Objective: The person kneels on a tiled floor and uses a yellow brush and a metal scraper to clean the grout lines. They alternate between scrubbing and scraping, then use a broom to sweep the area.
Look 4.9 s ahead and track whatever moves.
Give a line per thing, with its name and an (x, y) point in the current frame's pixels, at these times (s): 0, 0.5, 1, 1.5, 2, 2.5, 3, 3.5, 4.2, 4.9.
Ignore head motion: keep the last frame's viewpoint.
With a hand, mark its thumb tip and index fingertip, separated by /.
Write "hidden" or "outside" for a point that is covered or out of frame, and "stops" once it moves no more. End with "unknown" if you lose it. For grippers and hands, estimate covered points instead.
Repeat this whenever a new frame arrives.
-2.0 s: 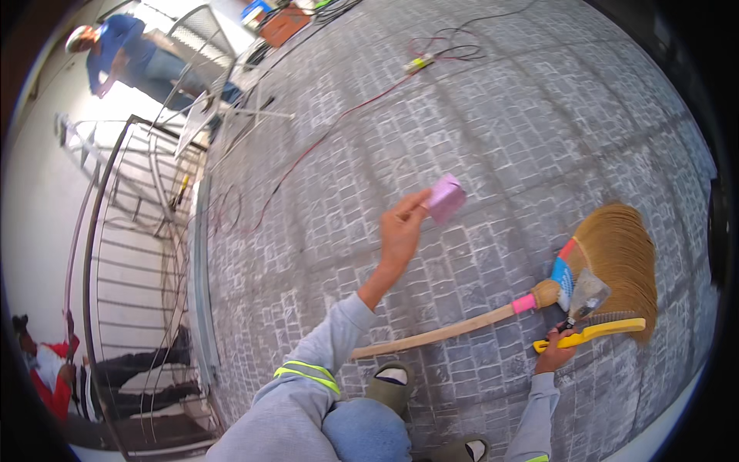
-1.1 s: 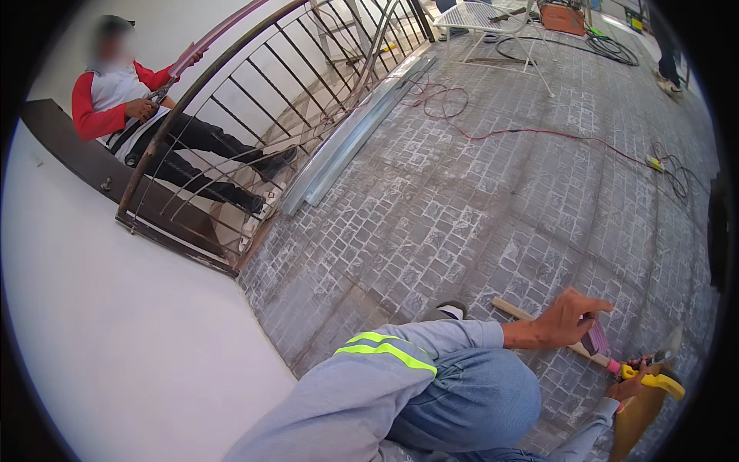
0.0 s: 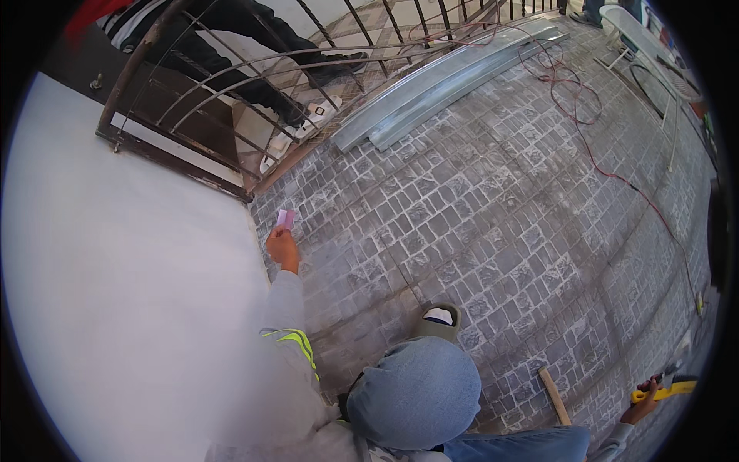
small pink folded sheet: (285, 218) (264, 202) (260, 193) (261, 200) (283, 172) hidden hidden hidden hidden hidden
straw broom with wooden handle: (555, 398) (555, 398) (555, 398) (555, 398) (555, 398) outside outside outside outside (629, 417)
yellow wire brush: (667, 392) (661, 326) (646, 275) (637, 261) (663, 331) hidden outside outside outside outside
metal scraper with black handle: (674, 362) (651, 302) (632, 255) (621, 245) (648, 306) hidden outside hidden outside outside
left hand: (286, 231)/(284, 226) (263, 220)/(261, 218) (253, 213)/(252, 212) (254, 220)/(249, 218) (411, 224)/(409, 211) (529, 396)/(549, 394) (565, 378)/(568, 368) (578, 432)/(577, 414) (565, 421)/(575, 413) (608, 350)/(602, 334)
right hand: (655, 384)/(653, 383) (637, 331)/(637, 332) (623, 288)/(625, 288) (611, 278)/(616, 280) (628, 348)/(631, 357) unknown

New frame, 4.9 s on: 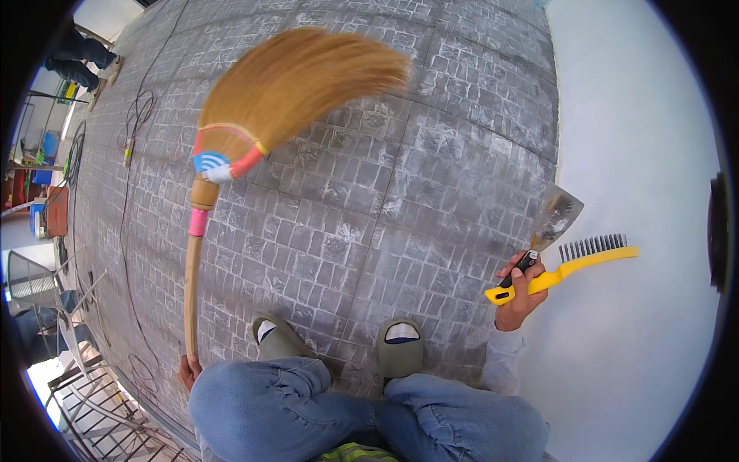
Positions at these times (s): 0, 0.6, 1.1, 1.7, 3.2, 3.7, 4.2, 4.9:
straw broom with wooden handle: (226, 148) (308, 163) (271, 266) (193, 388) (222, 310) (197, 388) (231, 398) (216, 383)
yellow wire brush: (565, 269) (487, 265) (558, 272) (417, 196) (499, 219) (457, 224) (424, 229) (353, 267)
metal scraper with black handle: (548, 225) (451, 250) (539, 235) (370, 190) (457, 182) (411, 199) (376, 212) (311, 281)
left hand: (193, 355)/(196, 368) (277, 228)/(264, 222) (233, 312)/(223, 300) (222, 425)/(231, 422) (219, 363)/(212, 362) (225, 414)/(237, 413) (253, 418)/(261, 418) (240, 358)/(241, 353)
right hand: (514, 270)/(525, 280) (443, 295)/(454, 298) (506, 280)/(518, 290) (379, 246)/(395, 243) (437, 243)/(457, 246) (405, 262)/(423, 262) (383, 272)/(400, 271) (339, 327)/(353, 322)

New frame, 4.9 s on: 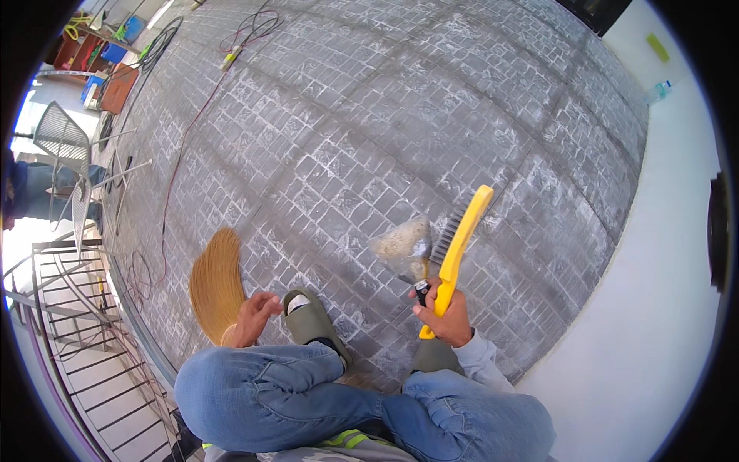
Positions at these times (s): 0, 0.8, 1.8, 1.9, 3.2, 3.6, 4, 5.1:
yellow wire brush: (454, 259) (484, 258) (469, 279) (474, 286) (438, 230) (468, 306) (437, 215) (465, 290)
metal scraper with black handle: (408, 256) (260, 170) (250, 263) (245, 261) (280, 256) (254, 237) (306, 225) (235, 249)
left hand: (277, 304)/(275, 299) (258, 187)/(264, 208) (243, 272)/(223, 294) (241, 270)/(223, 293) (260, 266)/(246, 270) (242, 252)/(226, 271) (271, 250)/(252, 257) (228, 262)/(216, 284)
right hand: (416, 310)/(432, 309) (479, 291)/(488, 293) (472, 295)/(485, 300) (476, 302)/(489, 308) (444, 256)/(455, 270) (470, 322)/(479, 335) (449, 250)/(461, 264) (472, 319)/(483, 323)

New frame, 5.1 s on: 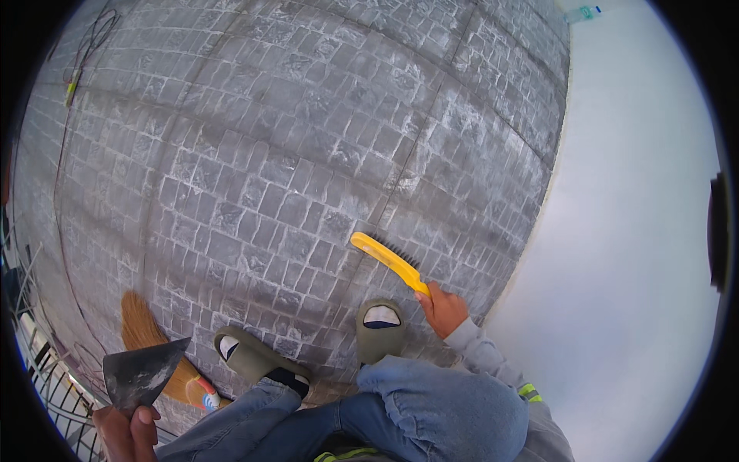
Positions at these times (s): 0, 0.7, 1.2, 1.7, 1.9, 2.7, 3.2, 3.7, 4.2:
yellow wire brush: (396, 264) (361, 232) (381, 271) (397, 278) (349, 254) (315, 217) (310, 211) (327, 244) (390, 280)
metal scraper with black handle: (139, 379) (161, 372) (151, 363) (138, 361) (158, 393) (155, 359) (167, 351) (163, 386) (140, 386)
left hand: (144, 409)/(151, 422) (161, 403)/(160, 416) (154, 401)/(158, 418) (152, 400)/(159, 416) (161, 425)/(167, 433) (155, 406)/(157, 422) (162, 402)/(162, 414) (160, 421)/(162, 432) (151, 422)/(159, 436)
right hand: (415, 295)/(428, 293) (379, 261)/(396, 264) (398, 298)/(414, 298) (408, 302)/(424, 303) (366, 278)/(385, 276) (339, 248)/(360, 245) (333, 241)/(353, 242) (349, 269)/(367, 268) (399, 305)/(416, 303)

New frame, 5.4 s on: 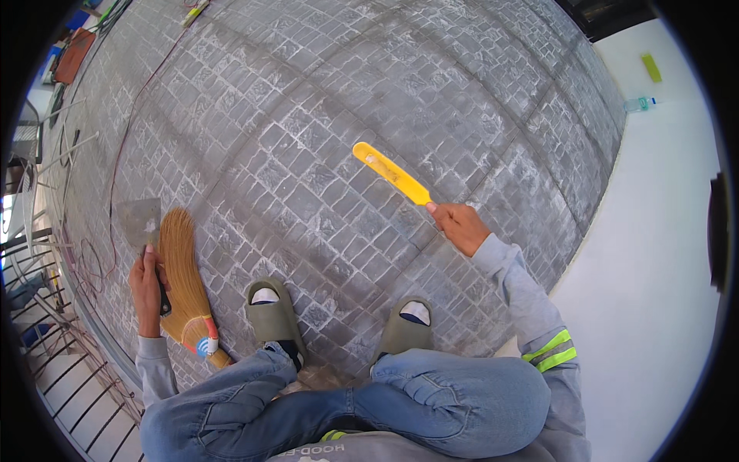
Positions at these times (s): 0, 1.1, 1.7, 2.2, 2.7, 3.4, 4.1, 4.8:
yellow wire brush: (400, 179) (401, 284) (458, 167) (417, 261) (405, 274) (418, 242) (424, 273) (391, 297)
metal scraper with black handle: (144, 231) (168, 274) stops
left hand: (148, 248)/(160, 265) (177, 288)/(177, 299) (171, 283)/(171, 294) (173, 277)/(171, 289) (176, 285)/(174, 295) stops
right hand: (427, 207)/(443, 229) (384, 315)/(378, 329) (459, 198)/(459, 219) (420, 299)/(402, 318) (391, 301)/(381, 315) (403, 274)/(381, 294) (411, 295)/(386, 311) (384, 308)/(360, 327)

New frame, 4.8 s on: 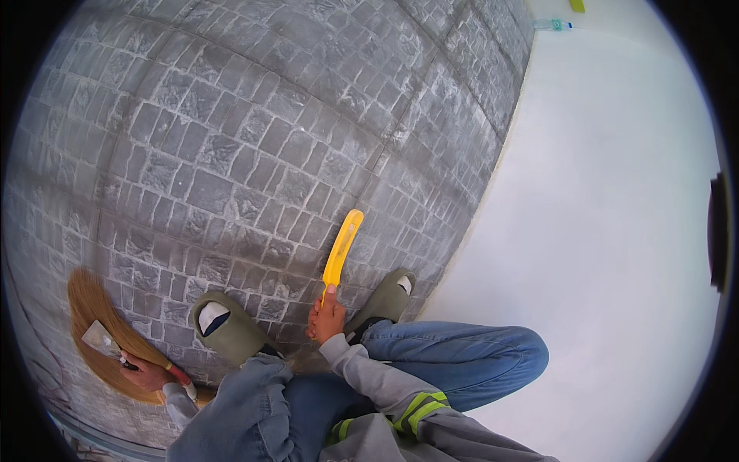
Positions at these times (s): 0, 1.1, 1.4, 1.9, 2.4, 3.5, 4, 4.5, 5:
yellow wire brush: (338, 256) (348, 206) (329, 218) (336, 240) (330, 136) (338, 268) (358, 262) (274, 240) (180, 194)
right hand: (337, 271)/(320, 299) (344, 241)/(325, 268) (333, 245)/(314, 273) (338, 260)/(323, 291) (352, 171)/(363, 191) (352, 283)/(370, 271) (366, 276)/(382, 267) (301, 262)/(322, 255) (216, 223)/(246, 219)

